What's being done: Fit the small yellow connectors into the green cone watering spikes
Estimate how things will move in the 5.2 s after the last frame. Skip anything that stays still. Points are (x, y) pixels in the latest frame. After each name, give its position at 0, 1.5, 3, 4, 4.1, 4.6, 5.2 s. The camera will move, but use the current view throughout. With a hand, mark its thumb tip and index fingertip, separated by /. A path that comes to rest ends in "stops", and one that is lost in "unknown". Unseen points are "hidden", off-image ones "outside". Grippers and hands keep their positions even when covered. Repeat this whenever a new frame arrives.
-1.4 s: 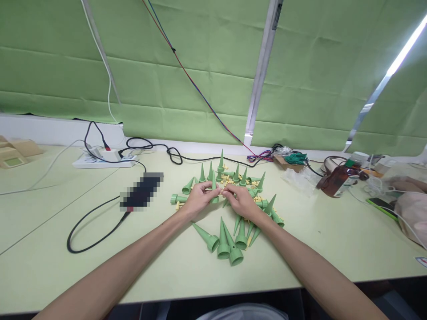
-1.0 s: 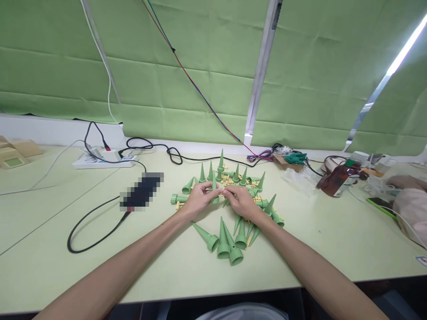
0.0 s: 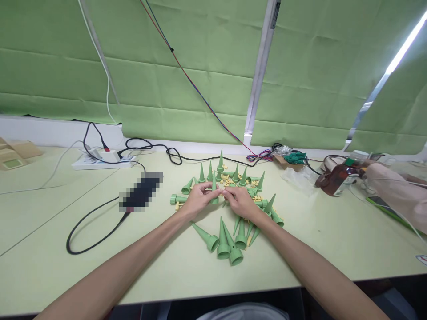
green cone watering spike: (215, 190) (216, 177) hidden (221, 185) stops
left hand: (223, 189)/(219, 194) (220, 181)/(217, 184) unknown
right hand: (223, 191)/(230, 202) (225, 185)/(230, 199) (183, 202)/(181, 203) (142, 281)/(116, 278) (146, 281)/(112, 294) (151, 319)/outside outside/(103, 319)

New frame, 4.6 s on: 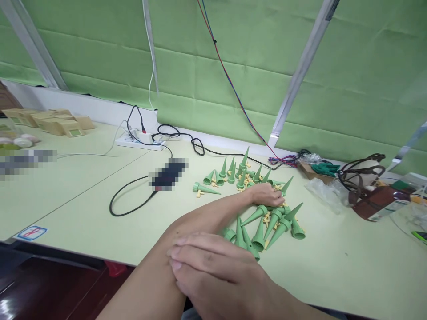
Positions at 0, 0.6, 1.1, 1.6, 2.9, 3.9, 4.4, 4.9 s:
left hand: (279, 198)/(276, 199) (278, 197)/(276, 199) (278, 197)/(276, 199) (278, 197)/(275, 199) (278, 197)/(274, 198) (278, 197)/(274, 197) (274, 194)/(271, 197) (251, 189)/(244, 192)
right hand: (188, 286)/(155, 284) (173, 283)/(150, 273) (171, 281)/(153, 272) (170, 290)/(157, 301) (184, 260)/(176, 271) (179, 259)/(170, 257) (223, 226)/(209, 236) (256, 190)/(246, 180)

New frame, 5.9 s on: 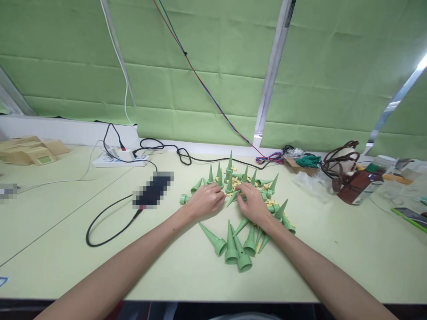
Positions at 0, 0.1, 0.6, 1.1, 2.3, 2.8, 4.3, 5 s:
left hand: (223, 196)/(218, 201) (219, 190)/(217, 195) (213, 192)/(209, 185) (213, 186)/(208, 185) (201, 173)/(196, 186) (209, 178)/(202, 190) (226, 200)/(217, 203) (226, 199)/(217, 203)
right hand: (240, 194)/(234, 192) (239, 194)/(233, 193) (240, 196)/(233, 193) (242, 197)/(235, 183) (241, 205)/(231, 209) (238, 192)/(230, 195) (234, 200)/(228, 196) (235, 203)/(230, 200)

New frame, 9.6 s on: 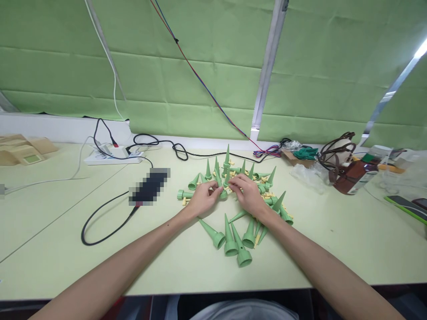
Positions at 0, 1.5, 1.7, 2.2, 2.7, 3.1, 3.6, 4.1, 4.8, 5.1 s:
small yellow connector: (228, 188) (227, 190) (227, 190) (225, 188) (226, 189) (226, 190) (227, 189) (228, 188) (230, 183) (232, 178)
left hand: (224, 187)/(219, 195) (223, 188)/(217, 195) (223, 188)/(215, 195) (222, 185)/(215, 192) (223, 187)/(217, 194) (223, 189)/(215, 196) (225, 189)/(219, 193) (224, 187)/(220, 193) (222, 190)/(223, 179) (218, 182)/(219, 183)
right hand: (232, 184)/(226, 185) (230, 186)/(226, 188) (230, 186)/(226, 188) (231, 185)/(225, 187) (229, 191)/(225, 192) (229, 190)/(229, 195) (229, 188)/(231, 195) (230, 186)/(234, 196) (232, 182)/(235, 193) (234, 180)/(236, 189)

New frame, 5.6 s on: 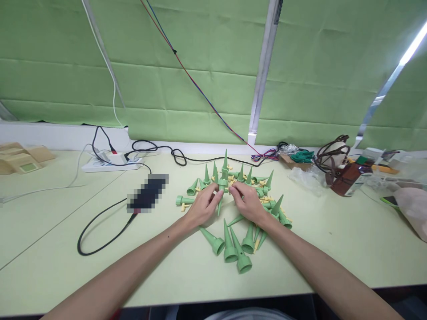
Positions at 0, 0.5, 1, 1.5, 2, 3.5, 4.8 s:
left hand: (222, 191)/(217, 200) (223, 193)/(221, 195) (223, 194)/(224, 196) (220, 192)/(217, 188) (224, 189)/(221, 203) (224, 195)/(226, 185) (226, 197)/(222, 193)

